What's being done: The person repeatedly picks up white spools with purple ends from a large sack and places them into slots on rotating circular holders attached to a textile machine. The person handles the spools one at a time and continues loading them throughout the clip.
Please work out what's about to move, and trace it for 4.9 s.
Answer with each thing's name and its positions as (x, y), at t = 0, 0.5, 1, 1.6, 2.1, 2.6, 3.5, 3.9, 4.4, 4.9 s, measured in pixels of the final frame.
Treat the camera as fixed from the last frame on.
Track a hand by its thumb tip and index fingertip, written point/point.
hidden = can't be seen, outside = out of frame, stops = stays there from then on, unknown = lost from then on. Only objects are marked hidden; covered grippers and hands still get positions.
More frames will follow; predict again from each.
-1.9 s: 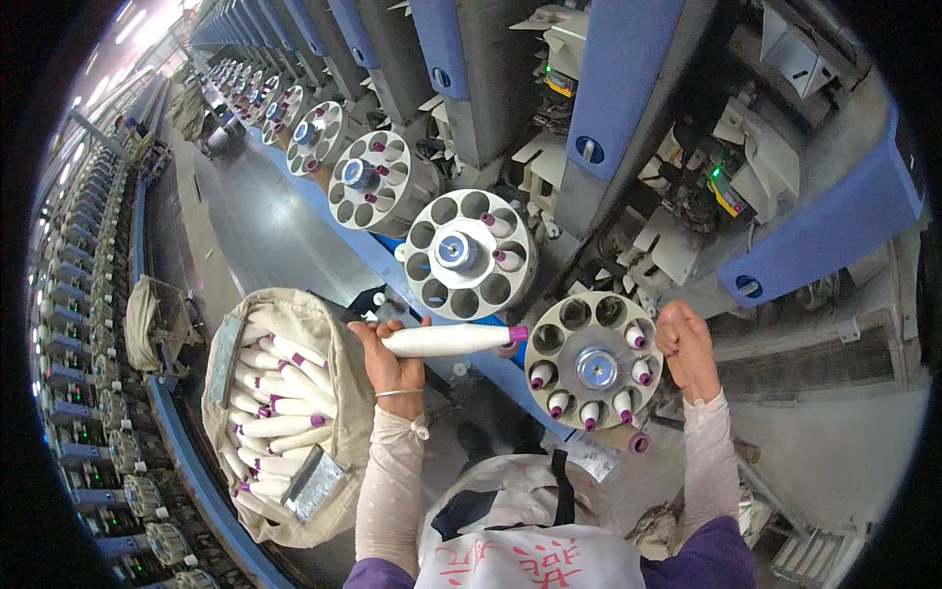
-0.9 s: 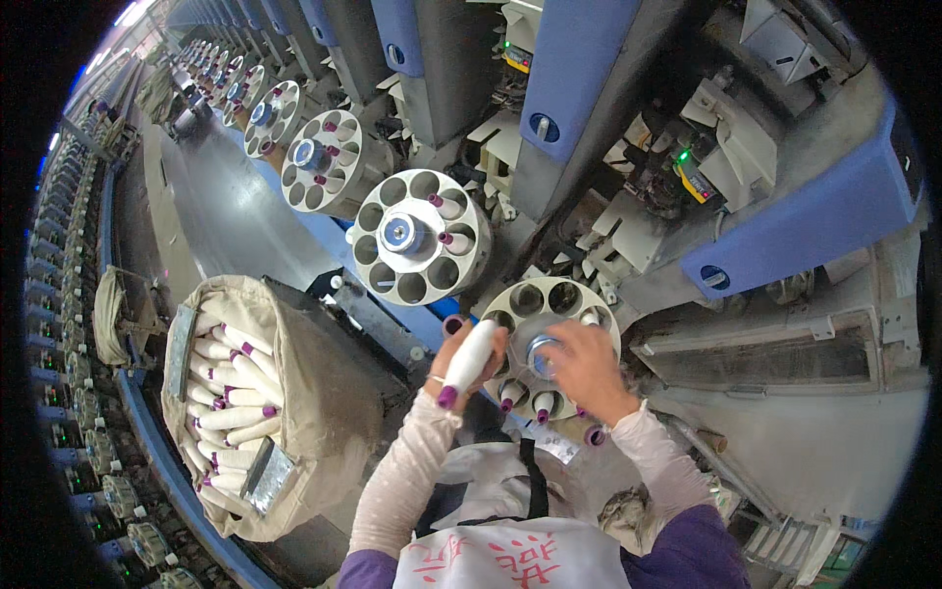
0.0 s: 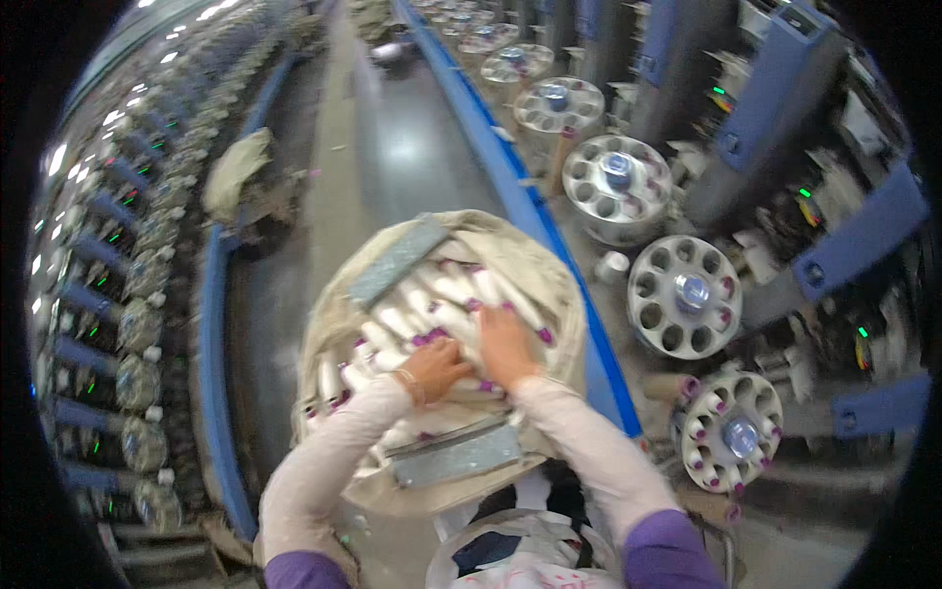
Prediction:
white spool with purple ends: hidden (615, 359) (671, 347) (707, 351) stops
white spool with purple ends: hidden (510, 331) (634, 367) (630, 318) (651, 341) (679, 352) stops
white spool with purple ends: hidden hidden hidden hidden hidden hidden (449, 309) (613, 280) (619, 295) (652, 340)
white spool with purple ends: hidden hidden hidden hidden hidden hidden (393, 344) (471, 250) (575, 335) (579, 317)
left hand: (447, 391)/(465, 373) (541, 296)/(540, 269) (633, 292)/(639, 299) (595, 274)/(616, 279) (676, 340)/(669, 329) (695, 368)/(692, 319) (354, 336)/(340, 299) (470, 174)/(465, 138) (582, 238)/(588, 247) (579, 230)/(582, 245)
right hand: (485, 338)/(485, 318) (649, 303)/(602, 306) (776, 366)/(764, 368) (678, 324)/(676, 318) (716, 343)/(711, 348) (751, 270)/(748, 276) (439, 304)/(440, 281) (657, 196)/(587, 202) (720, 311)/(709, 320) (670, 312)/(665, 312)

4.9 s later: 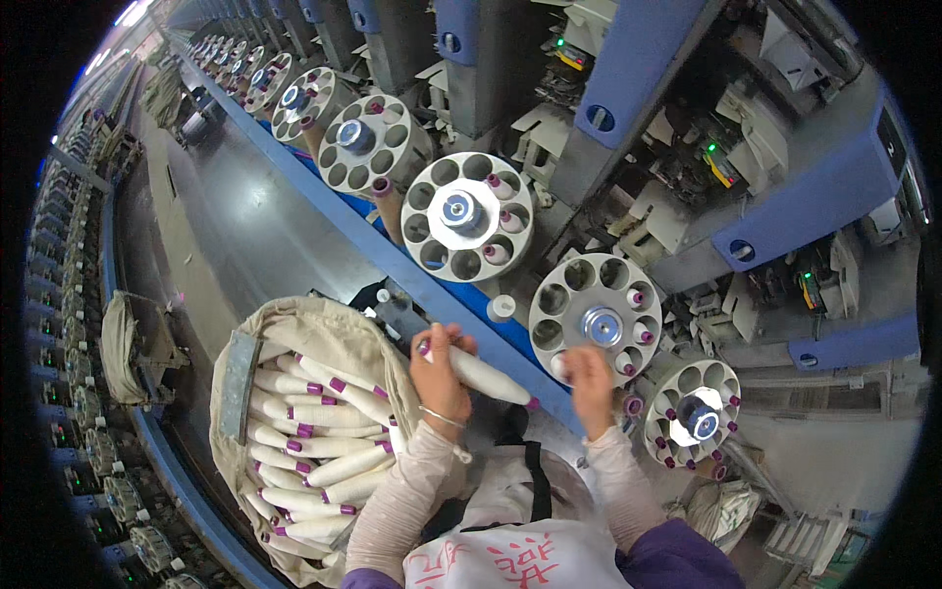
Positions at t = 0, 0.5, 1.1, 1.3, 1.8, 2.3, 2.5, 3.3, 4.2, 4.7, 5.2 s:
canvas sack cart of spools: (316, 434) (316, 434) (316, 434) (316, 434) (316, 434) (316, 434) (316, 434) (316, 434) (316, 434) (316, 434) (241, 377)
white spool with purple ends: (480, 375) (544, 344) (555, 327) (555, 327) (555, 327) (555, 327) (555, 327) (555, 327) (555, 327) (555, 327) hidden
white spool with purple ends: hidden hidden hidden hidden hidden hidden (246, 417) (527, 301) (561, 293) (565, 304) (565, 304)
left hand: (430, 326)/(442, 331) (498, 337)/(487, 311) (561, 360)/(552, 342) (574, 383)/(579, 365) (541, 308)/(526, 296) (270, 438)/(260, 420) (279, 462)/(266, 433) (501, 353)/(502, 333) (566, 317)/(560, 275) (262, 430)/(263, 396) (236, 371)/(242, 355)
right hand: (571, 360)/(566, 359) (599, 348)/(599, 351) (654, 340)/(652, 345) (712, 317)/(698, 337) (646, 298)/(647, 300) (579, 363)/(582, 353) (615, 325)/(614, 328) (540, 299)/(515, 292) (629, 330)/(634, 315) (401, 351)/(390, 342) (297, 357)/(295, 341)

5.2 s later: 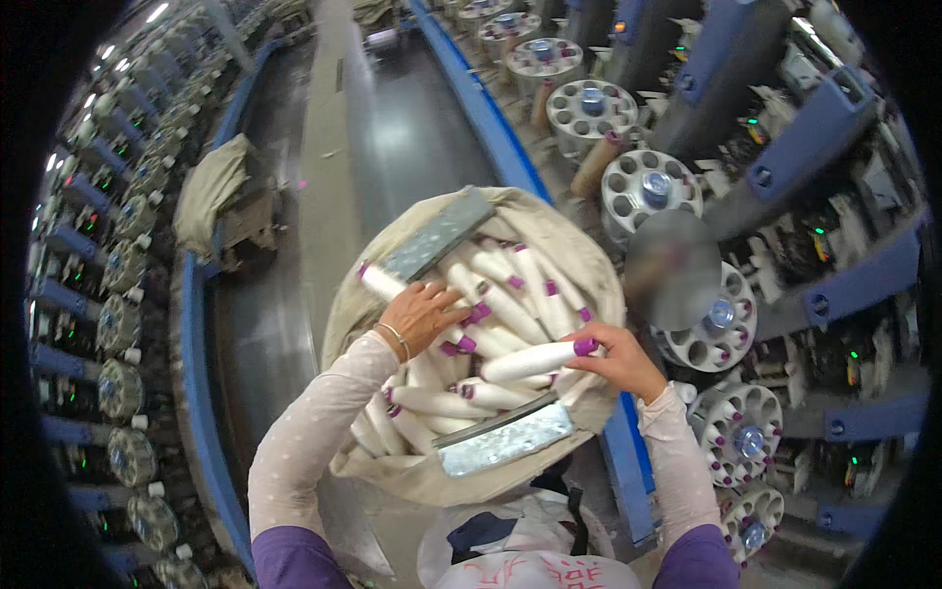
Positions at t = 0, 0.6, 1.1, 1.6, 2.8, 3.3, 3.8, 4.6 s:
canvas sack cart of spools: (474, 342) (422, 237) stops
white spool with purple ends: (537, 358) (717, 359) (701, 334) (690, 361) (690, 361) (690, 361) (657, 366) (705, 367)
white spool with purple ends: hidden (640, 303) (645, 306) (632, 279) (693, 341) stops
white spool with purple ends: (412, 306) (623, 278) hidden hidden (688, 316) stops
left hand: (433, 323)/(454, 312) (637, 252)/(626, 224) (681, 298)/(668, 269) (616, 225)/(628, 234) (663, 347)/(651, 352) (698, 301)/(698, 294) (633, 356)/(629, 355) (635, 338)/(632, 301)
right hand: (574, 360)/(570, 343) (720, 348)/(728, 348) (696, 328)/(708, 316) (663, 308)/(653, 308) (767, 346)/(772, 347) (763, 329)/(756, 330) (705, 352)/(703, 344) (729, 335)/(730, 332)

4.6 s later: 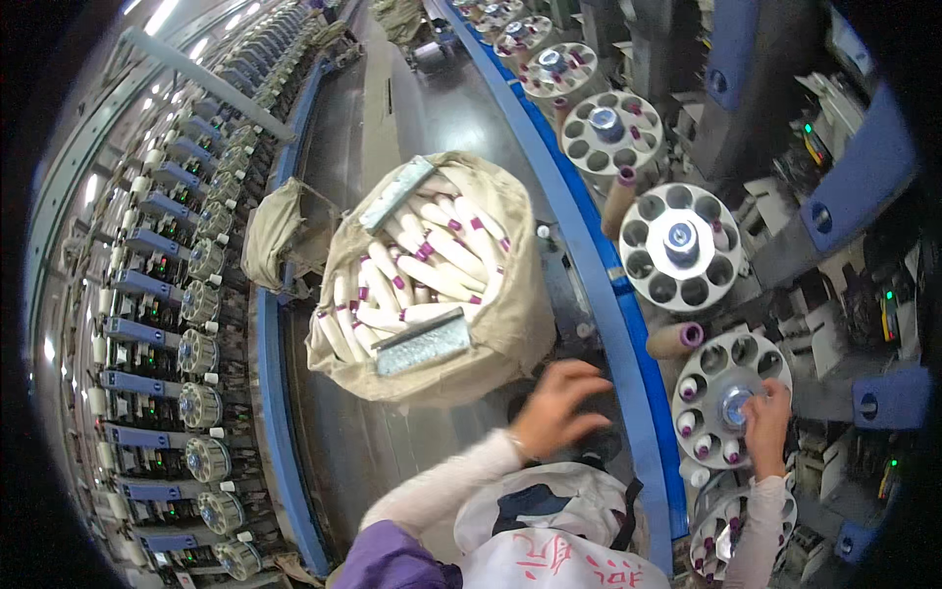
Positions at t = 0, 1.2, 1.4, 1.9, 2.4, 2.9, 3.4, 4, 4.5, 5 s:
white spool with purple ends: (687, 423) (687, 423) (687, 423) (687, 423) (687, 423) (687, 423) (736, 452) (712, 411) (697, 430) (697, 436)
white spool with purple ends: hidden (618, 303) (652, 346) (706, 373) stops
white spool with purple ends: hidden (565, 330) (626, 372) (670, 370) (644, 304) (704, 365) (753, 368) stops
left hand: (603, 422)/(602, 382) (564, 281)/(553, 258) (641, 324)/(634, 303) (689, 369)/(684, 353) (587, 228)/(606, 252) (727, 334)/(742, 355) (736, 470)/(755, 447) (678, 344)/(691, 360) (682, 355)/(690, 369) (689, 365)/(684, 401)
right hand: (750, 412)/(752, 408) (682, 323)/(725, 309) (686, 377)/(695, 376) (749, 446)/(751, 445) (761, 427)/(752, 426) (723, 443)/(739, 440) (736, 466)/(763, 443) (717, 451)/(746, 438) (685, 489)/(691, 489) (689, 451)/(713, 439)

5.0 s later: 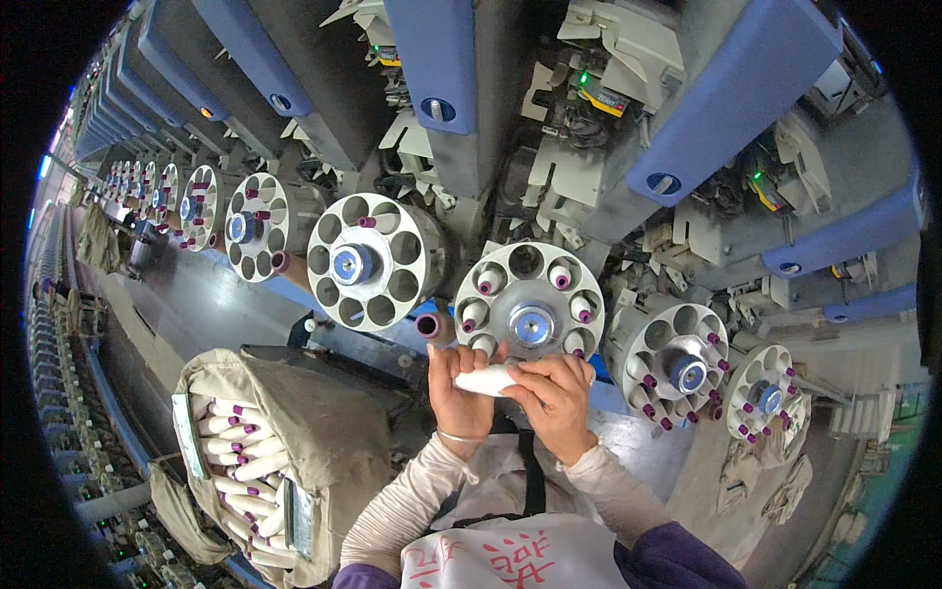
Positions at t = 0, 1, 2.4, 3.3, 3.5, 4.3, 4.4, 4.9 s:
canvas sack cart of spools: (268, 464) (268, 464) (268, 464) (268, 464) (268, 464) (266, 473) (254, 471) (252, 475)
white spool with purple ends: (497, 380) (516, 378) (477, 378) (541, 385) (493, 393) hidden hidden hidden
left hand: (423, 346)/(454, 372) (470, 363)/(493, 365) (368, 352)/(397, 383) (557, 394)/(556, 369) (487, 408)/(479, 388) (235, 460)/(224, 440) (238, 446)/(230, 425) (229, 467)/(214, 442)
right hand: (506, 397)/(513, 368) (513, 387)/(520, 376) (606, 366)/(601, 358) (597, 359)/(595, 359) (562, 326)/(558, 325) (289, 421)/(278, 398) (271, 439)/(258, 418) (299, 358)/(271, 359)

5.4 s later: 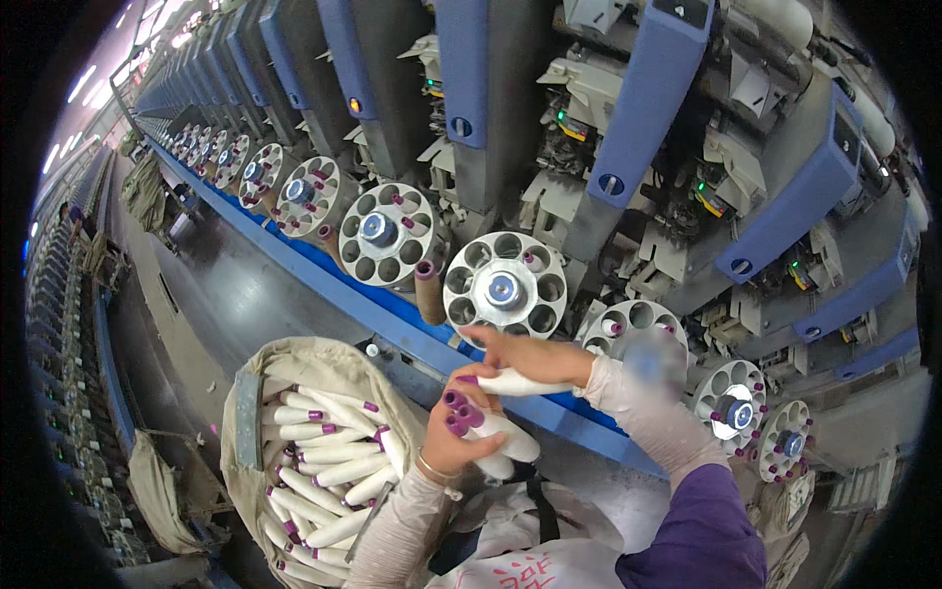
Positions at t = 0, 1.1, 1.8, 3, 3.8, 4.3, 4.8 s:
white spool with purple ends: (518, 383) (562, 274) (547, 288) stops
white spool with purple ends: (493, 423) (460, 344) (522, 328) (537, 317) (537, 317) (537, 317) hidden
white spool with purple ends: (474, 412) (439, 347) (509, 344) (434, 345) (508, 322) (508, 322) hidden
white spool with purple ends: (483, 449) (457, 384) (518, 369) (444, 390) (474, 354) (441, 336) (508, 328)
left hand: (509, 439)/(488, 398) (427, 335)/(420, 324) (523, 331)/(508, 319) (433, 358)/(417, 326) (492, 340)/(477, 314) (415, 296)/(411, 290) (505, 289)/(507, 306)
right hand: (481, 346)/(467, 329) (550, 291)/(550, 290) (538, 330)/(535, 330) (587, 252)/(598, 271) (553, 304)/(551, 305) (454, 336)/(459, 326) (512, 264)/(517, 262)

